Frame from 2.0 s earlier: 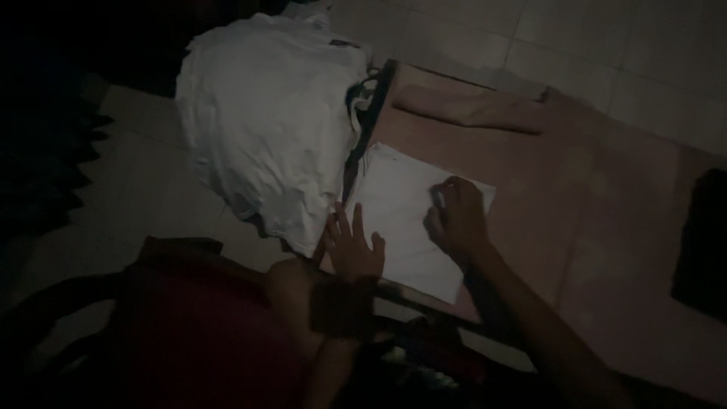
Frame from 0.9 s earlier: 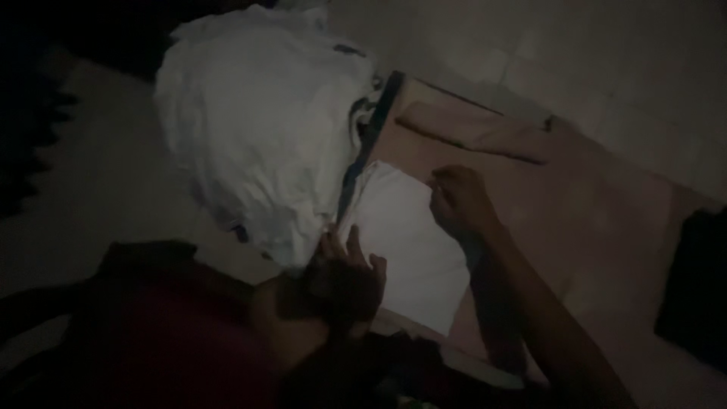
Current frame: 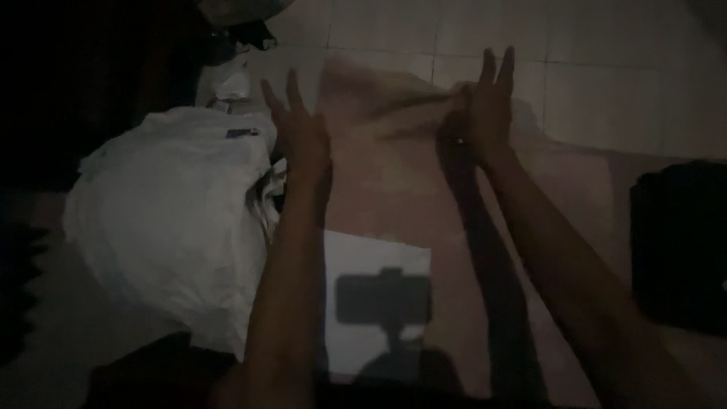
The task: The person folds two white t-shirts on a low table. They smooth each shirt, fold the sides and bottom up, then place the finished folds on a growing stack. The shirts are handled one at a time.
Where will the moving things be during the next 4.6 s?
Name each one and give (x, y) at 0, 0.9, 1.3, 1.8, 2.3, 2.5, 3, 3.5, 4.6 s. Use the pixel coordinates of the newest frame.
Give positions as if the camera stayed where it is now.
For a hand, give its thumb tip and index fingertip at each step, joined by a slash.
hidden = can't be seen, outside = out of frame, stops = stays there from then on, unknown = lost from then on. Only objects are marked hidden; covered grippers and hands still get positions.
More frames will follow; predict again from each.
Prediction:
white Giorgio Armani t-shirt: (369, 304) (369, 272) (371, 287) (375, 270) (483, 355) (497, 374) (465, 291) (469, 296) (474, 303)
pink table cloth: (511, 256) (532, 247) stops
left hand: (313, 110)/(300, 77) (309, 318)/(304, 308) (329, 310)/(314, 299) (342, 300)/(316, 273) (391, 353)/(393, 342) (426, 324)/(422, 306) (419, 325)/(400, 323) (411, 357)/(405, 348) (419, 314)/(412, 288)
right hand: (458, 99)/(463, 93) (373, 353)/(363, 314) (327, 348)/(328, 299) (414, 295)/(397, 291) (569, 346)/(549, 325) (579, 329)/(567, 307) (532, 346)/(542, 341) (534, 365)/(544, 358) (537, 306)/(525, 289)

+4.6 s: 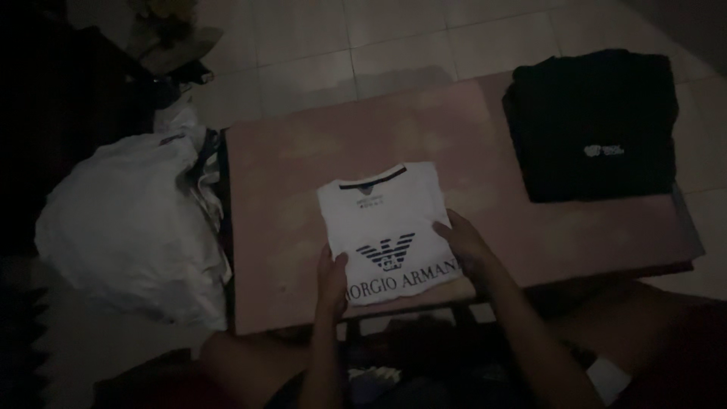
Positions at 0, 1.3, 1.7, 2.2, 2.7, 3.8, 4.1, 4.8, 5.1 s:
white Giorgio Armani t-shirt: (386, 234) (390, 259) (381, 236) (445, 243) (553, 155) (552, 150) (545, 155) (545, 153) (549, 143)
left hand: (344, 254)/(340, 237) (356, 270)/(340, 257) (352, 252)/(336, 238) (436, 253)/(411, 227) (554, 164)/(528, 127) (580, 132)/(558, 95) (570, 137)/(543, 102) (562, 137)/(531, 106) (548, 144)/(511, 123)
right hand: (435, 222)/(433, 214) (436, 241)/(441, 223) (436, 221)/(436, 206) (517, 209)/(500, 195) (665, 130)/(649, 115) (595, 130)/(632, 80) (587, 137)/(622, 89) (591, 133)/(630, 91) (617, 133)/(660, 100)

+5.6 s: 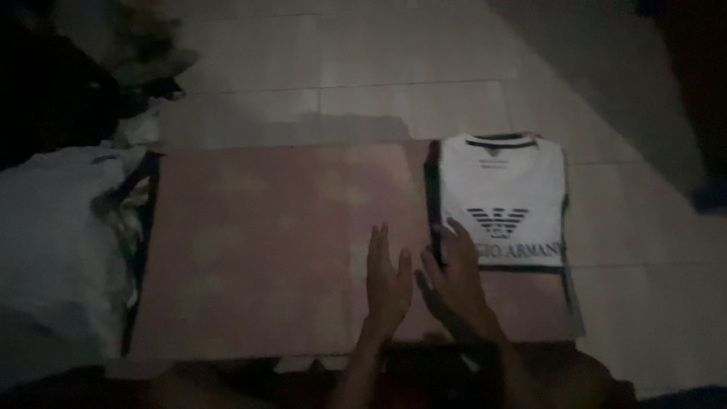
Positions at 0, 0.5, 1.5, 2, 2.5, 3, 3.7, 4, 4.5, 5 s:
white Nothing Else Matter t-shirt: (57, 261) (57, 261) (57, 261) (57, 261) (57, 261) (46, 264) (32, 264) (31, 264) (22, 272) (33, 295)
left hand: (404, 248)/(383, 225) (304, 176)/(304, 156) (127, 346)/(123, 334) (43, 341)/(47, 335) (37, 300)/(36, 295) (49, 300)/(45, 300) (87, 296)/(70, 293) (81, 295)/(75, 294) (59, 321)/(63, 324) (72, 364)/(60, 363)
right hand: (424, 259)/(437, 230) (314, 181)/(310, 164) (135, 348)/(129, 330) (57, 333)/(61, 320) (57, 293)/(68, 286) (67, 274)/(81, 264) (63, 278)/(66, 282) (59, 288)/(62, 292) (69, 313)/(67, 317) (115, 322)/(101, 326)

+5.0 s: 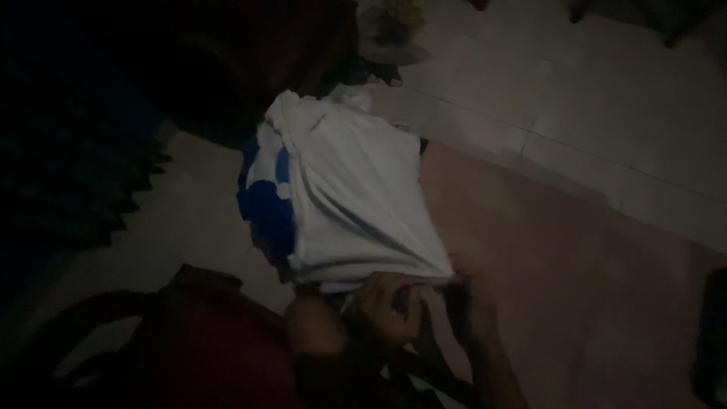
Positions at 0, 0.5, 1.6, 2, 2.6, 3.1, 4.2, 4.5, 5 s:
white Nothing Else Matter t-shirt: (358, 199) (487, 292) (544, 324) (559, 327) (534, 316) (512, 316) (497, 266) (478, 258) (494, 258)
left hand: (415, 283)/(409, 278) (456, 280)/(441, 260) (599, 367)/(590, 297) (572, 351)/(564, 329) (534, 314)/(525, 320) (528, 323)/(509, 273) (529, 239)/(508, 205) (476, 361)/(474, 329) (387, 260)/(383, 245)
right hand: (462, 264)/(438, 260) (670, 344)/(650, 345) (618, 358)/(591, 351) (620, 366)/(607, 338) (666, 345)/(656, 333) (698, 377)/outside (632, 277)/(665, 256) (509, 340)/(535, 332) (670, 351)/(651, 344)

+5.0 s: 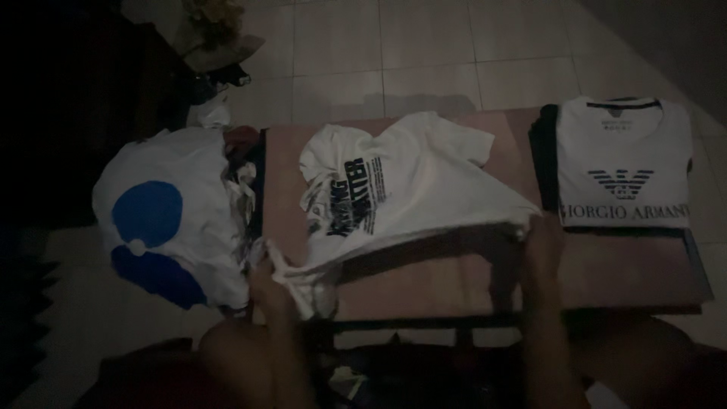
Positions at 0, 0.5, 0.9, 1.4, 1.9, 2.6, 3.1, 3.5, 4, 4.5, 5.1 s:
white Nothing Else Matter t-shirt: (398, 199) (397, 201) (404, 200) (401, 199) (419, 189) (438, 35) (440, 147) (421, 190) (416, 201) (411, 190) (388, 214)
left hand: (277, 252)/(271, 240) (325, 255)/(310, 244) (299, 261)/(279, 244) (307, 280)/(305, 270) (299, 248)/(305, 228) (314, 66)/(295, 74) (283, 215)/(277, 217) (315, 279)/(309, 285) (326, 293)/(321, 285) (313, 242)/(304, 234) (297, 244)/(295, 233)
right hand: (535, 213)/(527, 213) (472, 269)/(475, 247) (486, 266)/(487, 236) (515, 269)/(525, 237) (552, 231)/(528, 233) (556, 21)/(562, 4) (606, 202)/(601, 198) (551, 261)/(542, 255) (526, 253)/(541, 245) (331, 184)/(328, 184) (325, 171)/(329, 165)

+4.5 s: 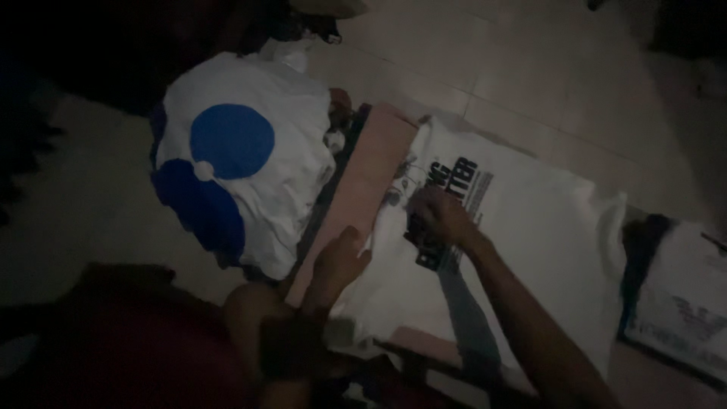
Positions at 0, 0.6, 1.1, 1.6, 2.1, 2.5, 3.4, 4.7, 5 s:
white Nothing Else Matter t-shirt: (494, 250) (471, 265) (463, 257) (462, 261) (455, 250) (459, 240) (499, 253) (491, 262) (485, 263)
left hand: (367, 253)/(357, 239) (354, 249)/(352, 235) (358, 237)/(345, 217) (346, 233)/(331, 204) (333, 219)/(327, 208) (341, 226)/(323, 199) (348, 287)/(340, 270) (332, 354)/(319, 349) (311, 354)/(304, 357)
right hand: (419, 207)/(413, 204) (414, 189)/(415, 184) (408, 182)/(394, 163) (399, 149)/(394, 143) (373, 155)/(373, 144) (409, 264)/(411, 241) (597, 380)/(606, 388) outside outside

